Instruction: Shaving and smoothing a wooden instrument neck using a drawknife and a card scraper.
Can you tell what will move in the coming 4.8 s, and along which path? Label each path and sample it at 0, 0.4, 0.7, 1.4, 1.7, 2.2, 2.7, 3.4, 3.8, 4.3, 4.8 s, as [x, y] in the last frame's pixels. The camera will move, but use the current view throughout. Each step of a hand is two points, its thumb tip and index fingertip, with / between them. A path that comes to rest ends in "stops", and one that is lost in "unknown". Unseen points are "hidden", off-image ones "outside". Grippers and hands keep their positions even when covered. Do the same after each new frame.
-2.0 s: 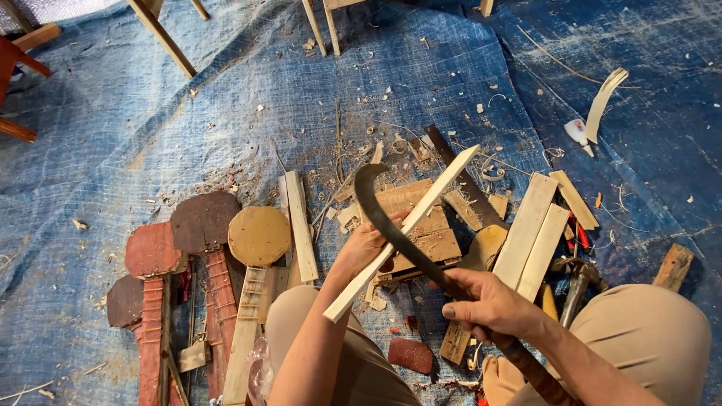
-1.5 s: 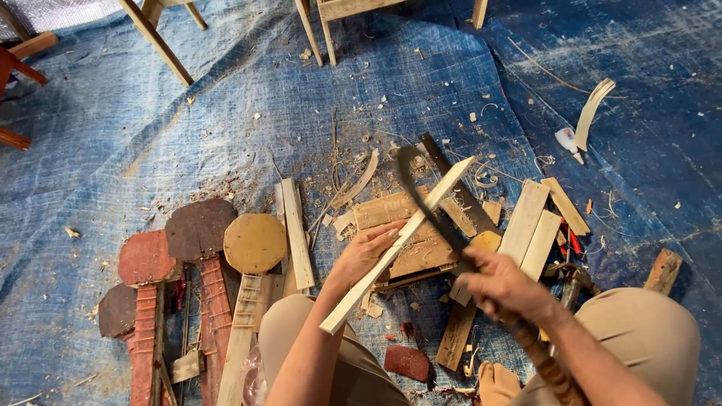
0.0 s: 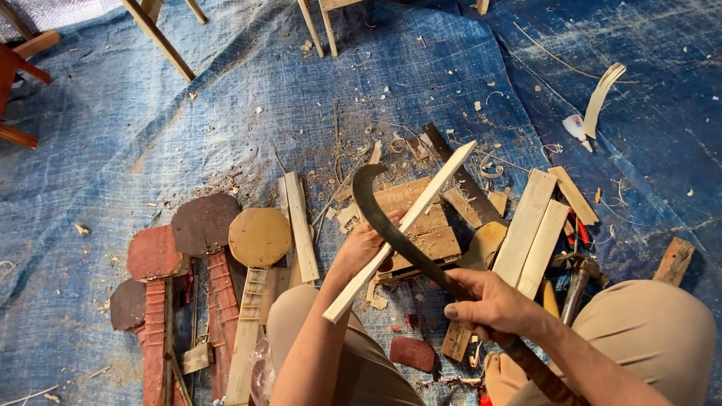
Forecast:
pale flat wooden neck strip: [402, 230] [400, 235] [407, 245] [446, 218] [481, 259] [446, 256] [392, 223] [402, 209] [406, 226] [407, 226] [402, 231]
hooked knife with long wooden handle: [463, 295] [458, 289] [505, 245] [522, 254] [522, 261] [517, 261] [470, 281] [441, 361] [470, 304] [468, 304] [470, 292]
left hand: [394, 222]/[401, 213] [393, 228]/[406, 218] [404, 234]/[412, 222] [440, 249]/[432, 219] [461, 269]/[471, 252] [441, 252]/[450, 261] [385, 209]/[394, 195] [391, 205]/[405, 193] [396, 219]/[405, 201] [400, 216]/[413, 207] [394, 218]/[412, 210]
right hand: [450, 311]/[435, 287] [447, 307]/[429, 284] [488, 246]/[480, 227] [512, 228]/[510, 200] [521, 235]/[512, 231] [506, 247]/[503, 212] [463, 307]/[468, 298] [430, 389]/[436, 375] [456, 323]/[464, 314] [458, 330]/[465, 316] [459, 318]/[465, 303]

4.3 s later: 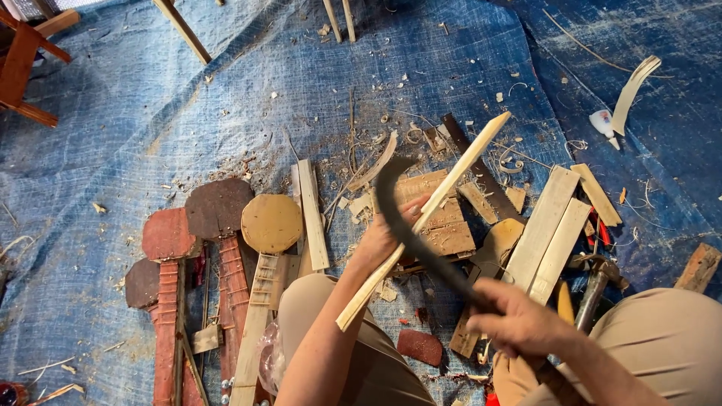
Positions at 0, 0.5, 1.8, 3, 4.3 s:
pale flat wooden neck strip: [422, 220] [417, 226] [421, 228] [424, 234] [433, 236]
hooked knife with long wooden handle: [482, 303] [485, 291] [494, 298] [510, 262] [498, 282]
left hand: [416, 210]/[429, 201] [409, 212]/[427, 204] [416, 221]/[429, 218] [415, 228]/[429, 217] [424, 230]/[438, 230]
right hand: [470, 329]/[478, 315] [472, 317]/[479, 302] [481, 318]/[489, 308] [494, 279]/[506, 276] [482, 300]/[490, 292]

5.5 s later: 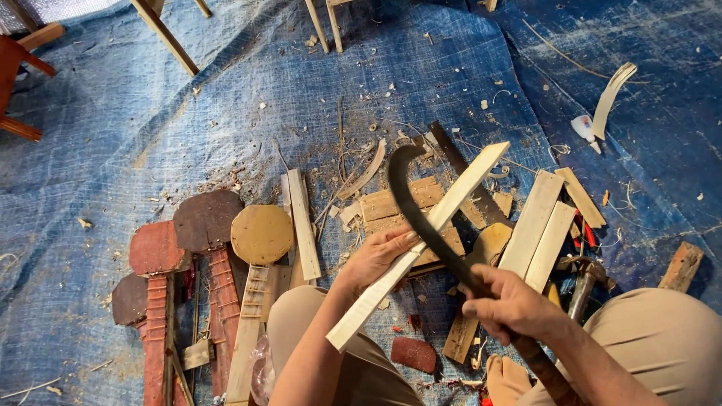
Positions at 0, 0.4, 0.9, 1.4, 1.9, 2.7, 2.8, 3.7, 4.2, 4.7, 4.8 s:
pale flat wooden neck strip: [420, 242] [418, 257] [415, 254] [415, 252] [386, 219] [397, 233] [398, 232] [398, 234] [398, 235] [399, 234] [404, 240]
hooked knife with long wooden handle: [479, 291] [523, 250] [533, 247] [536, 241] [501, 244] [483, 282] [488, 280] [492, 278] [497, 270] [489, 279] [513, 256]
left hand: [412, 234]/[424, 225] [411, 245]/[421, 235] [409, 249]/[422, 237] [412, 248]/[423, 234] [382, 217]/[392, 197] [387, 230]/[399, 231] [395, 230]/[407, 226] [394, 226]/[405, 227] [395, 226]/[412, 221] [395, 223]/[400, 235] [401, 224]/[415, 223]
right hand: [468, 309]/[472, 303] [506, 253]/[507, 250] [510, 243]/[516, 242] [514, 233]/[514, 234] [480, 222]/[454, 225] [450, 287]/[426, 238] [457, 281]/[432, 232] [459, 280]/[435, 227] [461, 271]/[440, 211] [459, 279]/[433, 224] [484, 247]/[467, 197]

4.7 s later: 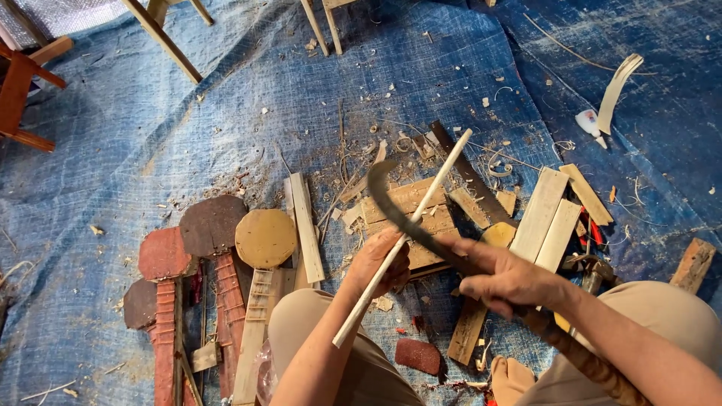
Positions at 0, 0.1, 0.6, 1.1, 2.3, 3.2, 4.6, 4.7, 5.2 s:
pale flat wooden neck strip: [403, 238] [407, 244] [407, 248] [405, 248] [407, 251] [378, 217] [381, 227] [381, 227] [384, 233]
hooked knife with long wooden handle: [494, 284] [519, 259] [516, 254] [517, 253] [561, 224] [495, 276] [491, 273] [486, 279] [475, 290]
left hand: [398, 227]/[403, 239] [404, 228]/[419, 227] [404, 235]/[420, 224] [405, 232]/[424, 228] [406, 242]/[427, 233] [396, 223]/[389, 214] [402, 215]/[395, 220] [402, 217]/[395, 222] [404, 224]/[397, 227]
right hand: [463, 284]/[436, 228] [489, 250]/[471, 200] [486, 244]/[470, 195] [487, 240]/[476, 189] [529, 196]/[524, 150] [465, 272]/[451, 242] [457, 267]/[462, 263] [455, 275]/[459, 270] [443, 291]/[443, 285]

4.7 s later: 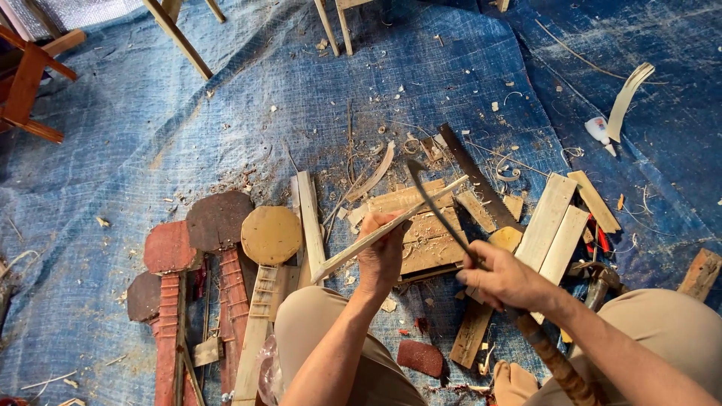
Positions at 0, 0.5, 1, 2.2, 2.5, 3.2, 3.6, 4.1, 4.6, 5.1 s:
pale flat wooden neck strip: [389, 227] [391, 233] [394, 228] [386, 228] [370, 211] [339, 192] [351, 200] [359, 196] [362, 227] [351, 227]
hooked knife with long wooden handle: [493, 282] [481, 292] [479, 290] [480, 284] [473, 292] [487, 292] [492, 279] [508, 278] [473, 297] [478, 290]
left hand: [411, 217]/[404, 222] [412, 224]/[405, 227] [411, 227]/[403, 230] [405, 227]/[397, 230] [387, 218]/[380, 213] [352, 204]/[348, 203] [341, 199]/[339, 197] [385, 210]/[381, 202] [406, 222]/[403, 223] [403, 216]/[402, 216]
right hand: [462, 277]/[465, 272] [450, 293]/[449, 286] [447, 288]/[450, 282] [447, 281]/[451, 276] [443, 296]/[449, 288] [456, 277]/[460, 272] [471, 236]/[465, 255] [488, 237]/[478, 238] [452, 287]/[439, 280] [454, 265]/[443, 269]

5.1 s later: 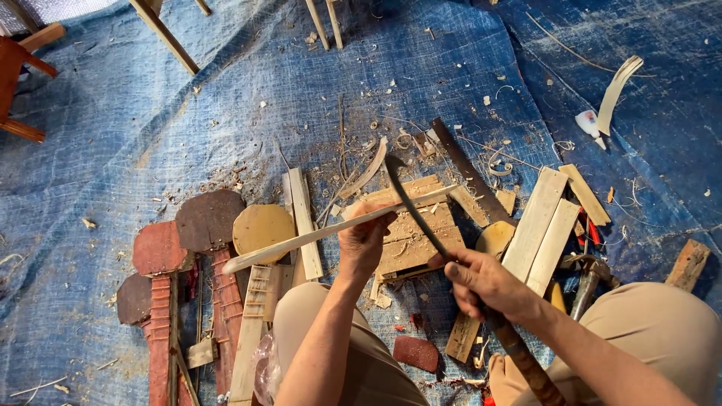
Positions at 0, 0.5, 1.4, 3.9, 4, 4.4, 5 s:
pale flat wooden neck strip: [344, 226] [334, 223] [361, 205] [398, 243] [398, 243] [398, 243] [395, 257]
hooked knife with long wooden handle: [472, 286] [478, 285] [709, 262] hidden outside [521, 226] outside
dark red sandpaper piece: [416, 354] [416, 354] [416, 354] [435, 321] [438, 310] [431, 282] [454, 284]
left hand: [396, 214]/[395, 213] [380, 218]/[378, 220] [363, 209]/[369, 212] [441, 320]/[435, 309] [443, 308]/[435, 297] [428, 278]/[420, 270] [448, 273]/[450, 270]
right hand: [448, 262]/[436, 265] [453, 249]/[443, 252] [718, 192]/[686, 191] unknown

